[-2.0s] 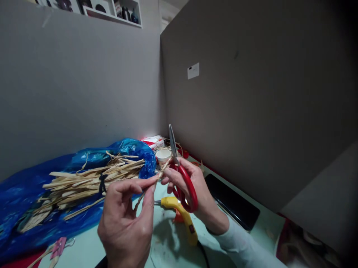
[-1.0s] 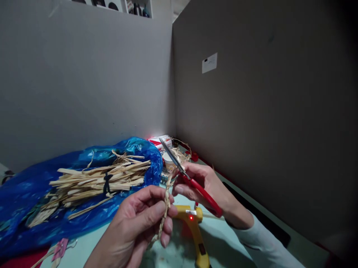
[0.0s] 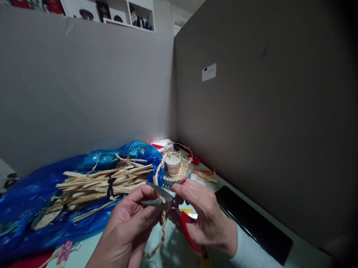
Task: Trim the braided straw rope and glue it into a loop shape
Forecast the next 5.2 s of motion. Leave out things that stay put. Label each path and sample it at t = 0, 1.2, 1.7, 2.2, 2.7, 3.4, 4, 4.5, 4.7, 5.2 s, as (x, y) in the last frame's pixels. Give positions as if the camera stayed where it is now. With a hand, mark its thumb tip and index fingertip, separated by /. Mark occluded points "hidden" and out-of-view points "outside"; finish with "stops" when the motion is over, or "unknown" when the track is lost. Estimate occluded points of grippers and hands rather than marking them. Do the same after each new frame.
red-handled scissors: (177, 205) (180, 189) (182, 197) (185, 194) (187, 195) (194, 185) (204, 172) (209, 172) (199, 172) (179, 192)
braided straw rope: (162, 201) (163, 191) (163, 194) (166, 196) (165, 198) (161, 186) (179, 192) (181, 196) (175, 189) (155, 185)
left hand: (172, 203)/(159, 199) (166, 193)/(163, 185) (166, 201)/(164, 188) (174, 206)/(168, 196) (172, 204)/(167, 232) (159, 192)/(160, 186) (174, 204)/(182, 203) (180, 202)/(188, 212) (175, 202)/(179, 209) (159, 190)/(160, 190)
right hand: (181, 212)/(171, 198) (186, 197)/(175, 184) (183, 198)/(177, 177) (189, 196)/(179, 177) (195, 192)/(183, 182) (182, 181)/(181, 178) (193, 173)/(189, 175) (195, 178)/(192, 169) (188, 176)/(185, 171) (180, 201)/(174, 183)

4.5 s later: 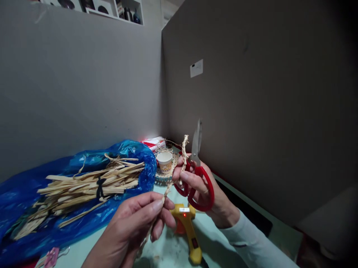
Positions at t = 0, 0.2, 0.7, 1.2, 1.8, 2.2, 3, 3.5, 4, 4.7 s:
red-handled scissors: (195, 165) (187, 166) (167, 187) (169, 188) (169, 187) (181, 178) (166, 187) (147, 262) (152, 263) (152, 266)
braided straw rope: (168, 191) (163, 185) (141, 182) (152, 181) (152, 179) (159, 182) (150, 230) (122, 256) outside outside
left hand: (166, 197)/(174, 206) (163, 197)/(166, 204) (146, 186)/(147, 187) (156, 193)/(161, 204) (154, 191)/(158, 200) (160, 193)/(163, 195) (150, 254)/(151, 267) outside outside outside
right hand: (181, 172)/(179, 164) (174, 171)/(173, 167) (169, 196)/(162, 179) (179, 197)/(163, 180) (177, 193)/(164, 180) (167, 177)/(167, 182) (150, 204)/(154, 192) (161, 260)/(148, 257) (161, 257)/(147, 255) (158, 254)/(147, 253)

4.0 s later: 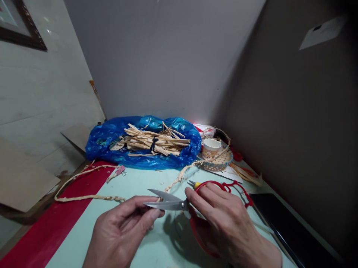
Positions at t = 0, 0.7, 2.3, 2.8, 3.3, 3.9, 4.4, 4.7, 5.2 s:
red-handled scissors: (186, 206) (187, 208) (209, 190) (209, 192) (188, 212) (188, 205) (190, 215) (190, 216) (192, 207)
braided straw rope: (166, 191) (167, 192) (168, 199) (172, 206) (170, 216) (166, 206) (161, 202) (162, 203) (160, 200)
right hand: (194, 208)/(184, 198) (193, 205)/(184, 198) (197, 187)/(198, 190) (194, 190)/(194, 176) (169, 229)/(172, 219) (195, 218)/(189, 198) (209, 236)/(204, 222) (209, 233)/(205, 227) (200, 217)/(204, 222)

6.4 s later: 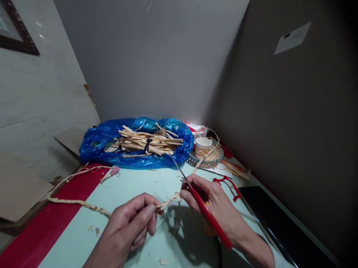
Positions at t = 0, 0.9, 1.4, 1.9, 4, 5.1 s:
red-handled scissors: (194, 193) (175, 199) (177, 198) (176, 198) (201, 180) (176, 202)
braided straw rope: (166, 203) hidden hidden (153, 195) (172, 206) hidden
right hand: (180, 191)/(189, 200) (184, 204)/(180, 187) (190, 199)/(182, 187) (191, 195)/(182, 194) (178, 195)/(186, 180) (183, 209)/(175, 186)

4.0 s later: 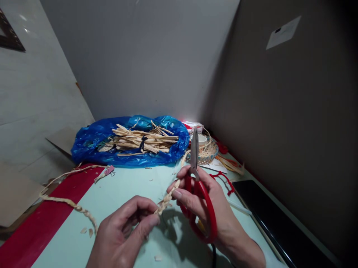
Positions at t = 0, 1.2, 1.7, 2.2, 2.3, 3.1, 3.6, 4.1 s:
red-handled scissors: (194, 176) (169, 199) (171, 197) (172, 198) (171, 197) (183, 183) (175, 188) (167, 197)
braided straw rope: (164, 203) hidden hidden hidden (145, 190) (144, 191) (149, 199) (140, 193)
right hand: (170, 192)/(179, 177) (177, 206)/(168, 183) (179, 193)/(171, 184) (178, 196)/(171, 186) (179, 196)/(171, 186) (184, 187)/(180, 186) (184, 198)/(175, 191) (176, 209)/(167, 184)

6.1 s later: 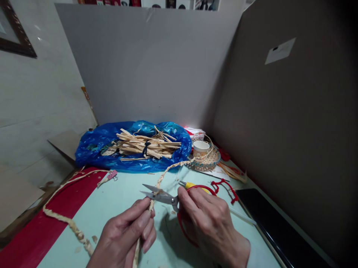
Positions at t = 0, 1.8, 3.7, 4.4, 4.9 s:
red-handled scissors: (176, 202) (205, 176) (194, 195) (197, 185) (190, 193)
braided straw rope: (154, 197) (174, 212) (172, 215) (171, 213) (169, 211)
right hand: (186, 201)/(177, 190) (186, 184)/(193, 174) (172, 214)/(179, 198) (180, 196)/(184, 188) (174, 202)/(180, 197)

